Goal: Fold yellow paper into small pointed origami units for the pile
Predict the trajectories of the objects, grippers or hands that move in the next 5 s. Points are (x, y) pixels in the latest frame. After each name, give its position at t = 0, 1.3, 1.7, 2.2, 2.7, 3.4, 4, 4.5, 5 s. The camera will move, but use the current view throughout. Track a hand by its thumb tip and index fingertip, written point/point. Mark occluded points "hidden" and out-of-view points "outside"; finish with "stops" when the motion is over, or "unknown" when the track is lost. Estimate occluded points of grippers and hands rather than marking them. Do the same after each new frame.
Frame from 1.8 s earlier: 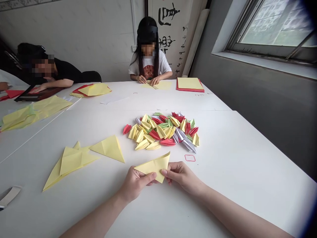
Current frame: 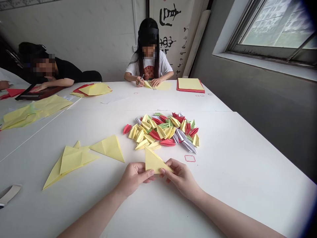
yellow origami paper: (155, 163) (154, 171) (153, 174) (148, 170) (149, 165) (150, 162) (150, 172) (148, 167) (153, 172)
left hand: (156, 170)/(157, 169) (157, 170)/(162, 170) (155, 172)/(160, 171) (151, 171)/(153, 171) (146, 161)/(145, 171) (136, 154)/(149, 162) (147, 166)/(147, 166) (146, 163)/(147, 167) (141, 158)/(145, 170)
right hand: (162, 168)/(165, 171) (158, 178)/(156, 179) (161, 179)/(162, 181) (164, 173)/(162, 182) (164, 166)/(157, 173) (163, 171)/(158, 163) (165, 173)/(166, 180) (168, 164)/(166, 164) (166, 168)/(157, 171)

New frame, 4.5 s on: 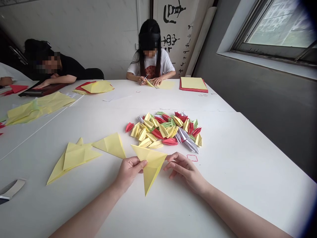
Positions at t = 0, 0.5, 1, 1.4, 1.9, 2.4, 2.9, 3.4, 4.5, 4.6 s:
yellow origami paper: (150, 165) (155, 171) (156, 167) (157, 159) (155, 173) (154, 173) (154, 174) (163, 182) (160, 180) (159, 180)
left hand: (148, 161)/(150, 165) (144, 156)/(148, 168) (148, 160)/(151, 172) (153, 166)/(154, 172) (148, 159)/(156, 159) (149, 159)/(154, 158) (148, 159)/(153, 158) (153, 161)/(159, 161) (159, 168)/(159, 180) (159, 168)/(160, 180)
right hand: (171, 162)/(169, 163) (168, 167)/(160, 170) (166, 173)/(163, 162) (165, 169)/(164, 155) (168, 167)/(161, 162) (165, 172)/(161, 162) (165, 175)/(160, 164) (164, 170)/(165, 172) (169, 163)/(169, 156) (172, 162)/(169, 157)

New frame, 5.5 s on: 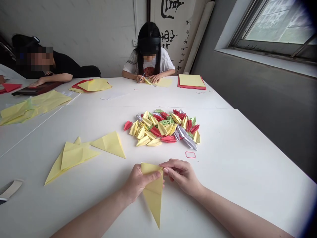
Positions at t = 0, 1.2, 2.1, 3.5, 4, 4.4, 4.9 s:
yellow origami paper: (154, 188) (161, 178) (160, 178) (155, 162) (155, 161) (159, 166) (154, 163)
left hand: (162, 172)/(164, 173) (167, 184)/(159, 156) (175, 223)/(171, 174) (153, 168)/(155, 163) (148, 162)/(154, 159) (151, 164)/(157, 162) (145, 158)/(149, 159)
right hand: (164, 168)/(158, 168) (165, 158)/(168, 165) (167, 160)/(159, 153) (163, 164)/(161, 151) (164, 165)/(159, 161) (158, 166)/(159, 166) (165, 159)/(165, 159)

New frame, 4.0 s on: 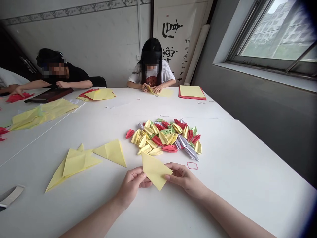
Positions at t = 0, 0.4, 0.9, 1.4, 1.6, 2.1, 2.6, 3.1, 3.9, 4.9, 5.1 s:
yellow origami paper: (156, 171) (161, 176) (155, 173) (155, 174) (157, 171) (160, 174) (161, 173) (159, 168) (159, 174) (162, 171) (162, 175)
red folded paper rectangle: hidden hidden hidden hidden hidden (76, 114) (76, 114) (76, 114) (76, 114) (42, 141) (32, 149)
bunch of red folded papers: hidden hidden hidden hidden (74, 108) (74, 108) (92, 123) (92, 122) (84, 140) stops
left hand: (149, 172)/(155, 169) (152, 174)/(158, 172) (146, 167)/(150, 168) (152, 174)/(157, 171) (150, 171)/(158, 170) (146, 171)/(151, 165) (91, 119)/(80, 121) (96, 122)/(80, 121) unknown
right hand: (165, 175)/(160, 171) (159, 176)/(160, 177) (166, 169)/(166, 170) (162, 173)/(161, 171) (163, 170)/(163, 169) (164, 173)/(164, 175) (166, 171)/(166, 175) (165, 170)/(164, 177) (165, 172)/(163, 177) stops

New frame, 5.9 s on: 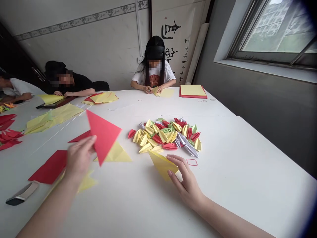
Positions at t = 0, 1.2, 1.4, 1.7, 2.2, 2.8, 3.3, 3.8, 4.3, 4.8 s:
yellow origami paper: (163, 166) (147, 153) stops
red folded paper triangle: (103, 134) (158, 171) (158, 175) (157, 176) (157, 175) (158, 167) stops
left hand: (100, 140)/(102, 141) (153, 176)/(158, 174) (152, 171)/(156, 170) (150, 169)/(155, 175) (148, 167)/(155, 172) (148, 165)/(154, 173) (150, 166)/(156, 177) (155, 170)/(158, 181) stops
right hand: (171, 171)/(166, 157) (166, 169)/(172, 178) (164, 172)/(171, 180) (163, 173)/(170, 181) (165, 171)/(167, 170) (156, 178)/(159, 187) (158, 177)/(156, 182) (159, 176)/(158, 183) (159, 176)/(159, 184) (163, 170)/(159, 177)

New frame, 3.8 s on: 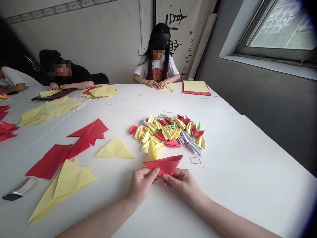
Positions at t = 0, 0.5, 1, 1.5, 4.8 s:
red folded paper triangle: (164, 165) (164, 165) (164, 165) (161, 168) (98, 133)
left hand: (159, 168)/(162, 179) (159, 168)/(162, 180) (158, 168)/(161, 178) (165, 175)/(166, 174) (101, 141)/(99, 140)
right hand: (164, 175)/(162, 181) (163, 175)/(163, 182) (168, 168)/(163, 175) (169, 167)/(166, 175) unknown

